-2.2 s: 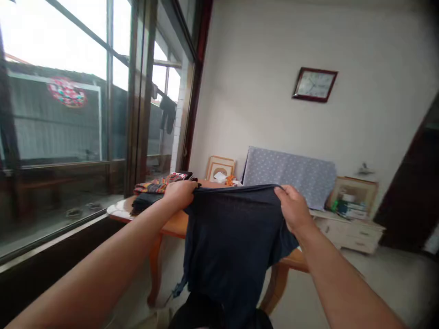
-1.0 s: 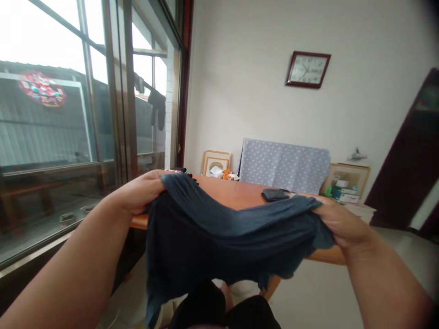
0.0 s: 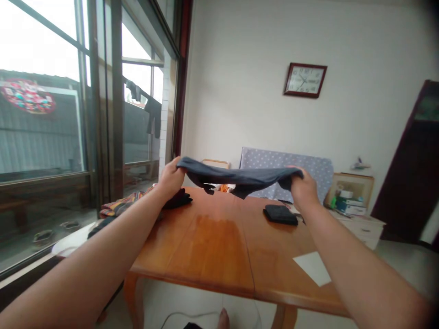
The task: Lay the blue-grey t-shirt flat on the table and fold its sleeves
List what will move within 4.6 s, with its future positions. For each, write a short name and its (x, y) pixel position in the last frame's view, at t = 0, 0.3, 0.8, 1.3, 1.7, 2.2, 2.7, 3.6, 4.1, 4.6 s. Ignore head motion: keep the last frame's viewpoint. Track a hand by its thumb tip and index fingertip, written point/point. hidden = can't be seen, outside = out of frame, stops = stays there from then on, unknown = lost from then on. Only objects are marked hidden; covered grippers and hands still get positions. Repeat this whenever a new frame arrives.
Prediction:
blue-grey t-shirt: (239, 178) (227, 225) (227, 233) (226, 234) (225, 241) (221, 240) (217, 238) (218, 237) (225, 238) (245, 232)
right hand: (292, 174)/(289, 168) (285, 251)/(276, 239) (300, 267)/(293, 262) (307, 281)/(299, 277) (303, 274)/(296, 270) (252, 260)/(246, 261) (228, 248)/(226, 252) (217, 236)/(216, 238) (213, 250)/(210, 253) (207, 235)/(206, 236)

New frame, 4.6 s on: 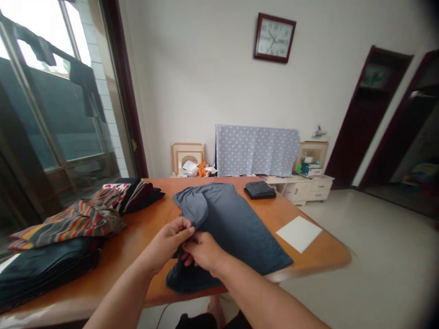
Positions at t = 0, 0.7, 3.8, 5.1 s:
blue-grey t-shirt: (226, 228) (230, 228) (204, 195) (210, 232)
left hand: (193, 228)/(189, 233) (210, 236)/(210, 234) (156, 214)/(162, 208) (127, 291)/(136, 279)
right hand: (180, 244)/(180, 244) (227, 223)/(224, 222) (250, 205)/(244, 200) (287, 260)/(283, 255)

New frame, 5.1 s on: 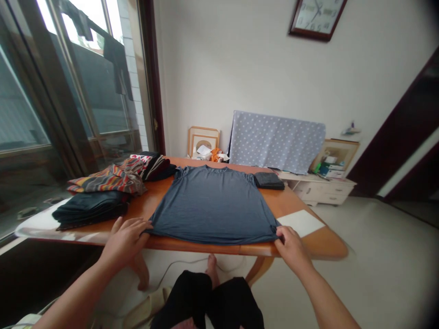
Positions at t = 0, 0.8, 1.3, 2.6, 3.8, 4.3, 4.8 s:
blue-grey t-shirt: (215, 205) (213, 207) (215, 209) (203, 204) (199, 194) (202, 199) (200, 200)
left hand: (148, 233)/(154, 228) (154, 235)/(156, 230) (155, 243)/(152, 239) (179, 187)/(180, 188) stops
right hand: (281, 241)/(278, 236) (288, 241)/(284, 237) (288, 240)/(283, 236) (212, 185)/(211, 189) (179, 163)/(179, 164) (200, 176)/(200, 177) (188, 181)/(186, 180)

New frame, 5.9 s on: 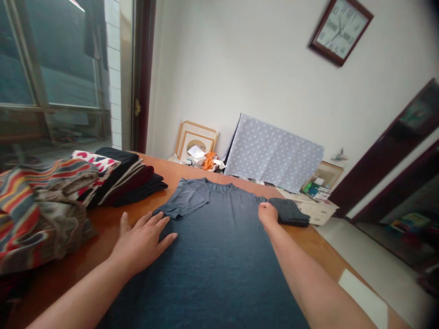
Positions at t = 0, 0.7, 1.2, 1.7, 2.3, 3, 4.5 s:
blue-grey t-shirt: (213, 256) (214, 249) (214, 251) (216, 251) (217, 253) (216, 258) (239, 317)
left hand: (177, 234)/(173, 221) (177, 235)/(172, 219) (177, 235)/(173, 219) (178, 235)/(173, 218) (176, 234)/(172, 218) (176, 235)/(171, 219) outside
right hand: (260, 207)/(257, 207) (263, 211)/(261, 211) (264, 202)/(264, 203) (265, 196)/(263, 198) (260, 210)/(260, 219) (266, 266)/(260, 255) outside/(276, 302)

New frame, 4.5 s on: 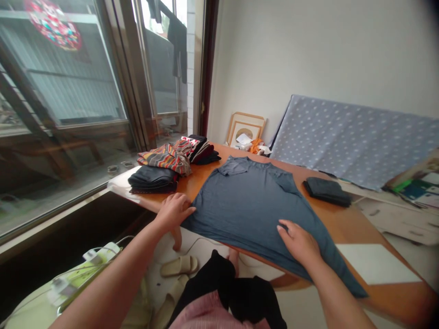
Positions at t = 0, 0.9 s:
left hand: (194, 209)/(190, 205) (237, 241)/(234, 242)
right hand: (281, 229)/(280, 222) (324, 277)/(317, 275)

